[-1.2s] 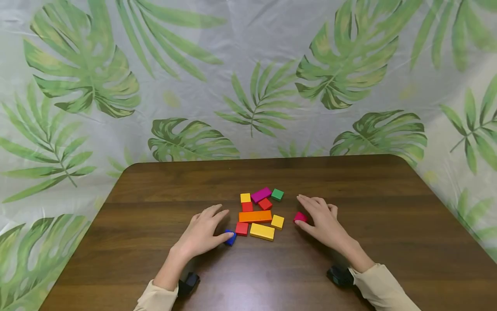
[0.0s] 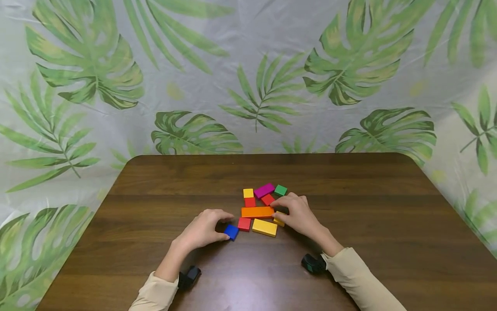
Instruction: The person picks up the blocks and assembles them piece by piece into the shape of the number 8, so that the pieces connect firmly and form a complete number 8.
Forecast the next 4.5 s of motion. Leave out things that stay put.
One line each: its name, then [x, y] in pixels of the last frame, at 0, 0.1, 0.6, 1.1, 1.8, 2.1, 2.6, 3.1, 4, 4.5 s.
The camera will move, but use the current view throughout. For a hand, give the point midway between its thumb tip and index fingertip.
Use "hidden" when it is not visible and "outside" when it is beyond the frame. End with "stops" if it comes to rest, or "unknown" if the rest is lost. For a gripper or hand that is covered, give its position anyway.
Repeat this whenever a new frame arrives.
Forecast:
blue square block: [231, 232] [231, 233] [232, 233] [232, 233] [230, 236] [229, 241] [234, 250] [235, 248] [244, 248] [244, 249]
long orange block: [257, 212] [257, 212] [257, 212] [264, 213] [281, 219] [289, 223] [297, 236] [290, 253] [264, 267] [263, 267]
yellow square block: [279, 221] [279, 221] [279, 221] [286, 223] [303, 232] [312, 236] [321, 235] stops
left hand: [236, 227] [236, 228] [235, 230] [235, 232] [234, 234] [234, 240] [237, 248] [238, 247] [247, 247] [246, 249]
right hand: [274, 210] [274, 210] [271, 210] [277, 213] [295, 220] [303, 225] [313, 237] [305, 249] [279, 267] [278, 267]

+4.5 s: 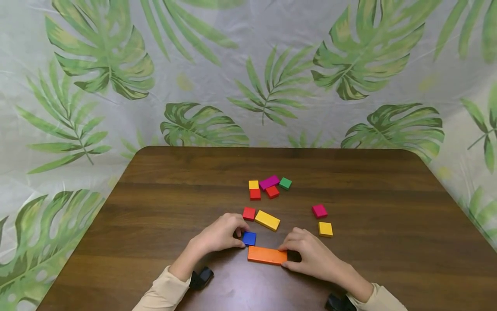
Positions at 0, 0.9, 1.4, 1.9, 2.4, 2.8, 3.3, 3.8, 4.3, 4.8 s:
red square block: [248, 213] [248, 213] [248, 213] [249, 215] [248, 217] [248, 221] stops
left hand: [251, 238] [252, 237] [245, 219] [251, 215] [252, 215] [250, 218] stops

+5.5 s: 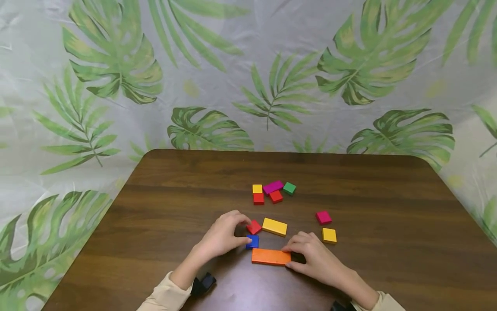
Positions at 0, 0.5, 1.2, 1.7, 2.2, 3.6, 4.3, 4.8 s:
left hand: [255, 233] [257, 244] stops
right hand: [286, 258] [284, 257] [285, 253] [283, 230] [283, 222] [277, 218] [297, 213] [332, 233]

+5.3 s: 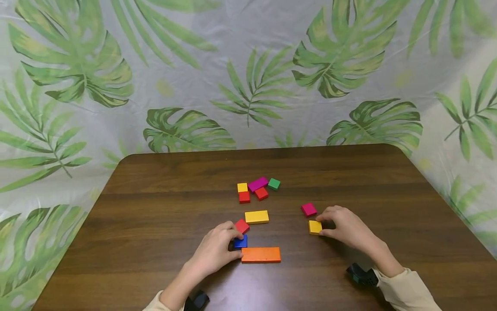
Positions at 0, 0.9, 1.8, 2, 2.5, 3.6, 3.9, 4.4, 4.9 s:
yellow square block: [315, 227] [294, 233] [278, 239] stops
pink square block: [309, 209] [309, 209] [309, 209] [309, 209] [309, 209] [308, 209] [309, 209] [307, 209] [298, 215]
right hand: [319, 227] [299, 234] [282, 239] [282, 239] [282, 239] [312, 208] [313, 207] [309, 208] [300, 214]

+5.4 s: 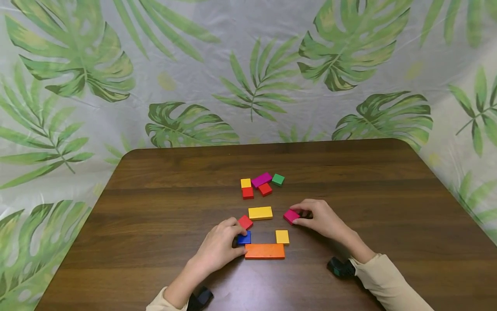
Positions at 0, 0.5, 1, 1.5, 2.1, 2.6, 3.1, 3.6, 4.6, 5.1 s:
pink square block: [291, 217] [283, 220] [278, 222] stops
right hand: [294, 215] [287, 218] [281, 220] [281, 220] [281, 220] [280, 217] [281, 217] [282, 217] [277, 217] [275, 217]

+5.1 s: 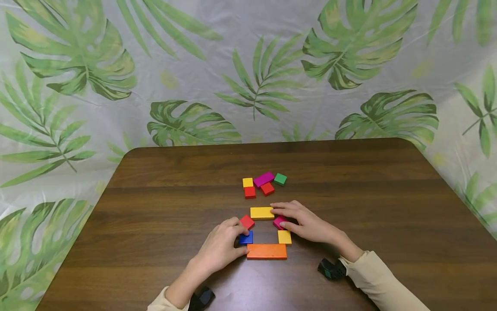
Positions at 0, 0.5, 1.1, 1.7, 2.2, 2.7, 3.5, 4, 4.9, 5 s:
red square block: [249, 193] [249, 193] [249, 193] [249, 193] [249, 193] [249, 193] [249, 193] [250, 193] [227, 217] [224, 222]
left hand: [252, 241] [253, 241] [252, 241] [252, 241] [252, 241] [249, 235] [249, 194] [252, 192] [229, 218] [226, 223]
right hand: [277, 217] [278, 217] [284, 235] stops

